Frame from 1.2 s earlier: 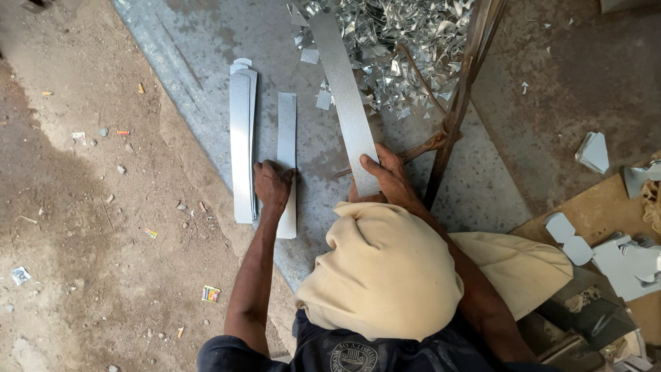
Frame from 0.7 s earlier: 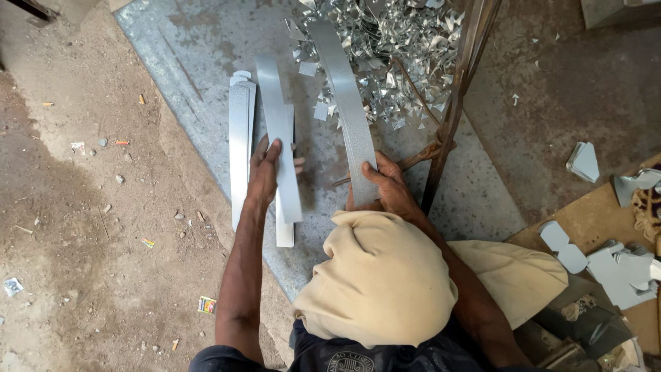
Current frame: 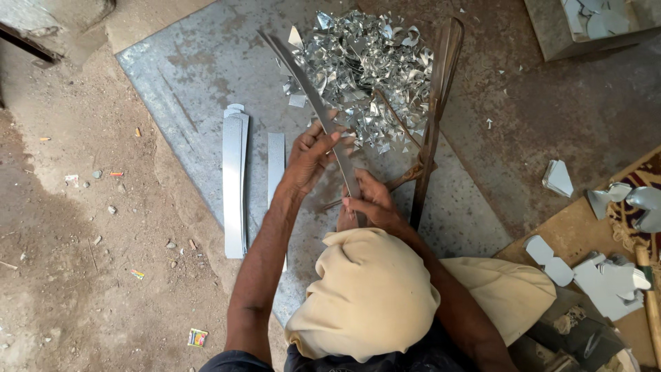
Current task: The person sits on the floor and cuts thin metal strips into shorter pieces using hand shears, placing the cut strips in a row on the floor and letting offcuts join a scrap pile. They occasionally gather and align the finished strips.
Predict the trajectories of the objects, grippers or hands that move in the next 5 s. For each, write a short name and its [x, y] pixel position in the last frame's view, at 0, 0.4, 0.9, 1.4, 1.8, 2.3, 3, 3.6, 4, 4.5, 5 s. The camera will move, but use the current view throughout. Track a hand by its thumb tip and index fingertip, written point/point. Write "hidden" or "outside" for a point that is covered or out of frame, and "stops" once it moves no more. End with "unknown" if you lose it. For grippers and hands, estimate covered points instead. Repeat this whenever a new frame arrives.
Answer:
long thin metal strip: [321, 116] [326, 118] [329, 125] [311, 122] [299, 132] [312, 136] [362, 115] [342, 139] [336, 64] [351, 83] [387, 100]
left hand: [335, 135]/[336, 115] [339, 143]/[336, 115] [340, 142]/[336, 117] [295, 89]/[295, 69] [271, 62]/[228, 38] [282, 42]/[282, 38] [410, 91]/[395, 108] [388, 147]/[393, 147] [396, 80]/[387, 76] [405, 79]/[397, 75] [424, 76]/[415, 94]
right hand: [342, 201]/[340, 173] [352, 203]/[343, 178] [351, 206]/[341, 181] [347, 210]/[350, 176] [346, 229]/[356, 195] [362, 240]/[357, 218] [430, 187]/[460, 147] [439, 188]/[458, 151] [449, 209]/[464, 192] [420, 215]/[433, 204] [422, 232]/[419, 229]

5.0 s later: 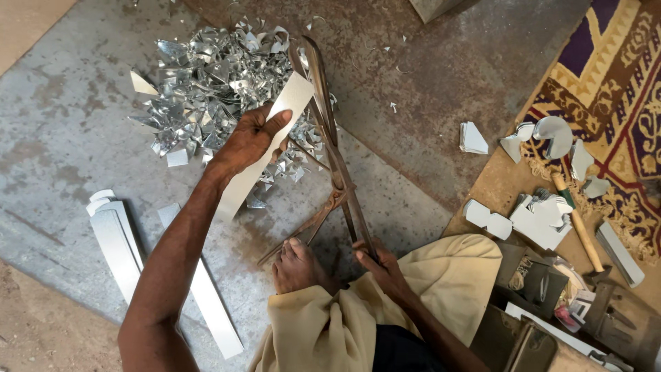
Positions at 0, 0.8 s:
right hand: [361, 256]/[358, 252] [347, 246]/[346, 233]

